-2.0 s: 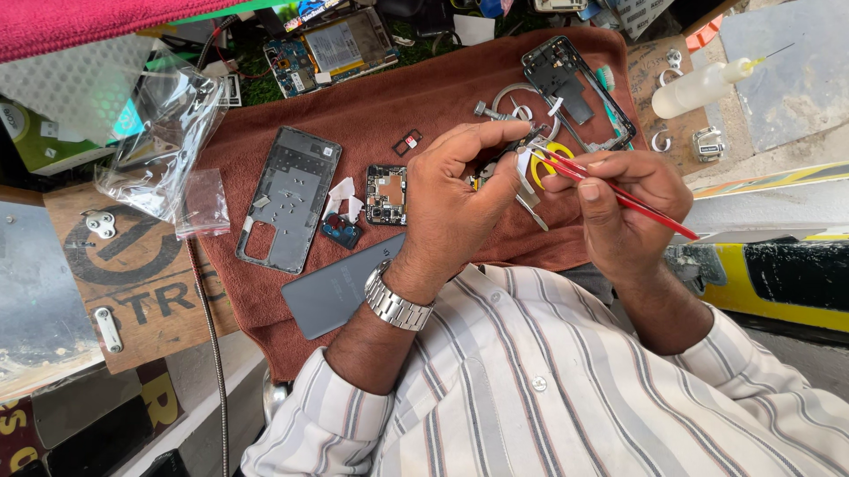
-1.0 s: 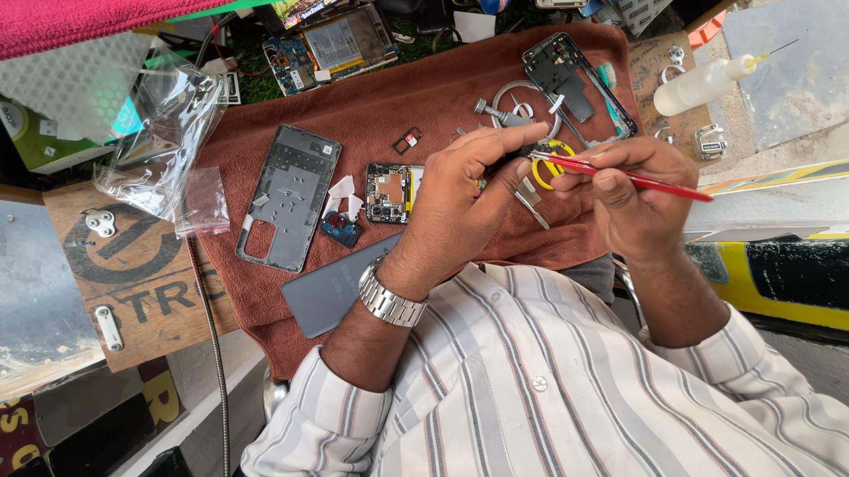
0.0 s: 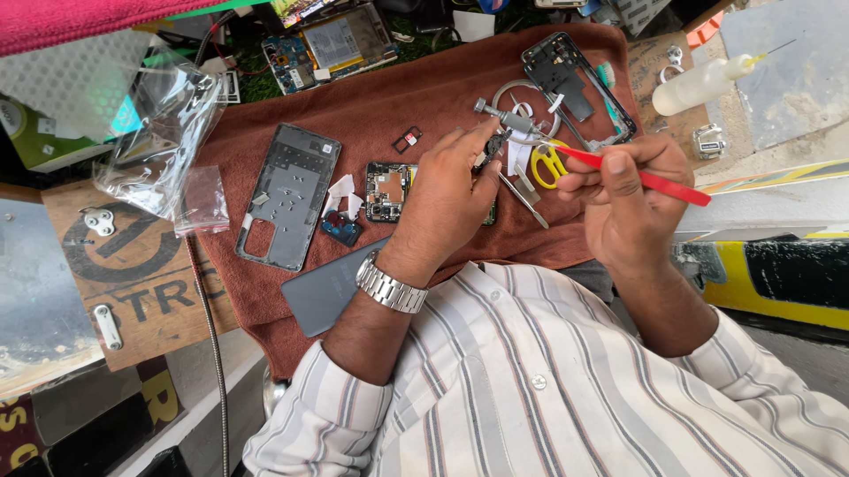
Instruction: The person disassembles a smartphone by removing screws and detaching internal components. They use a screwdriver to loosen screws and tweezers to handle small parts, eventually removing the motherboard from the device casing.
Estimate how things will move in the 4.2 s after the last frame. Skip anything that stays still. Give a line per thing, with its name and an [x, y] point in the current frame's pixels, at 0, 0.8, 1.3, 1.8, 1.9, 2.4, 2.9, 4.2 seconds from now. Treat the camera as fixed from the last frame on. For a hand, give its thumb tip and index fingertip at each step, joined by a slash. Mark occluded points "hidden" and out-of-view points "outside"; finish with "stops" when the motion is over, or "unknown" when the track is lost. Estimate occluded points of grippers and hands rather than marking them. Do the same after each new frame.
red-handled precision tool: [624, 171] [611, 167] [594, 166] [590, 168] [587, 167] [584, 170] [583, 169] [572, 187]
small black speaker module: [492, 147] [373, 97] [386, 99] [332, 116] [312, 122] [306, 130] [296, 135] [379, 133]
left hand: [495, 163]/[494, 118] [369, 108]/[367, 89] [384, 117]/[379, 79] [338, 148]/[328, 97] [317, 151]/[306, 94] [289, 150]/[298, 106] [304, 152]/[297, 114] [524, 188]/[529, 163]
right hand: [623, 158]/[615, 163] [609, 149]/[607, 154] [597, 150]/[594, 160] [587, 148]/[588, 160] [583, 147]/[586, 165] [580, 149]/[582, 165] [578, 153]/[579, 163] [569, 167]/[553, 170]

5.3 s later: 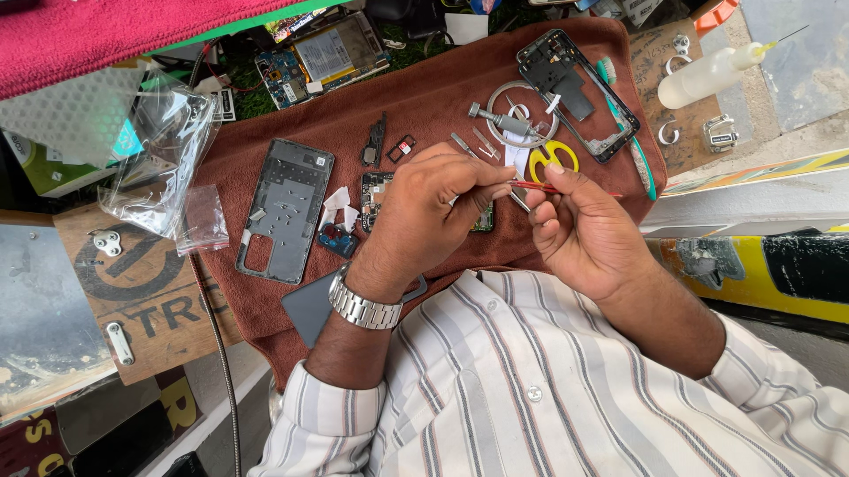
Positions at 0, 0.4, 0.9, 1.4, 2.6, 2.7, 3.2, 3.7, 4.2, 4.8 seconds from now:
red-handled precision tool: [564, 189] [635, 176] [567, 214] [583, 191] [578, 194] [582, 193] [602, 188] [592, 188] [589, 186] [677, 152]
left hand: [501, 190]/[509, 172] [487, 181]/[480, 168] [503, 222]/[484, 198] [366, 155]/[349, 149] [304, 219]/[291, 202] [306, 221]/[295, 208] [403, 213]/[387, 192] [223, 195]/[194, 184] [190, 218]/[177, 211] [195, 202]/[170, 207]
right hand: [557, 171]/[547, 173] [628, 160]/[616, 145] [519, 217]/[511, 202] [538, 192]/[538, 185] [536, 201]/[535, 189] [537, 199]/[536, 189] [554, 192]/[555, 182] [550, 195]/[550, 186] [550, 190]/[547, 186] [633, 146]/[634, 142]

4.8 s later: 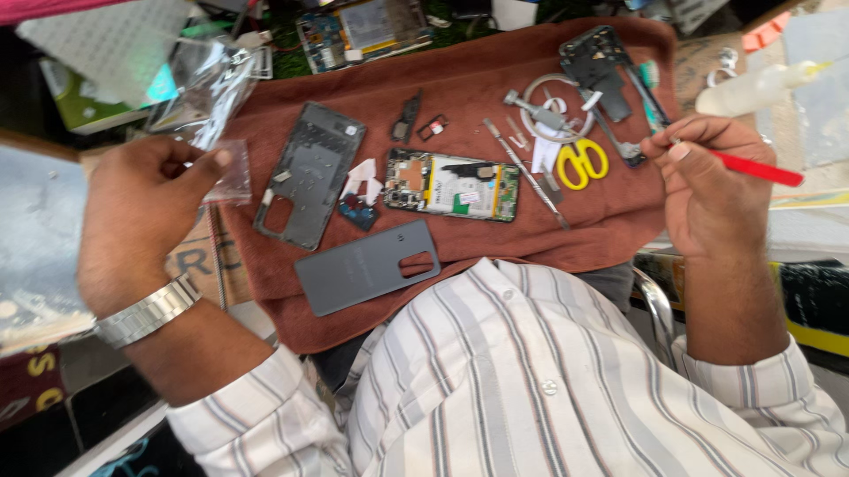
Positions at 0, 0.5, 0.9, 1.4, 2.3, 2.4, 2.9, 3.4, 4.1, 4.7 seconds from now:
red-handled precision tool: [727, 160] [802, 156] [793, 160] [701, 179] [684, 234] [684, 233] [673, 231] [670, 224] [669, 219] [684, 216]
small black speaker module: [470, 170] [470, 170] [470, 170] [501, 174] [584, 185] [585, 180] [576, 187] [570, 191] [571, 202] [580, 198]
left hand: [224, 159]/[198, 162] [200, 87]/[181, 136] [299, 93]/[275, 107] [490, 177]/[496, 164] [570, 171]/[599, 154] [567, 166]/[596, 147] [575, 187]/[600, 162] [575, 198]/[593, 170] [582, 199]/[579, 184] [578, 205]/[588, 164]
right hand: [680, 149]/[681, 145] [759, 131]/[768, 120] [746, 133]/[749, 131] [649, 163]/[650, 155] [600, 201]/[623, 186] [604, 200]/[624, 186] [594, 201]/[608, 182] [583, 209]/[593, 197] [590, 204]/[592, 192] [602, 190]/[625, 175]

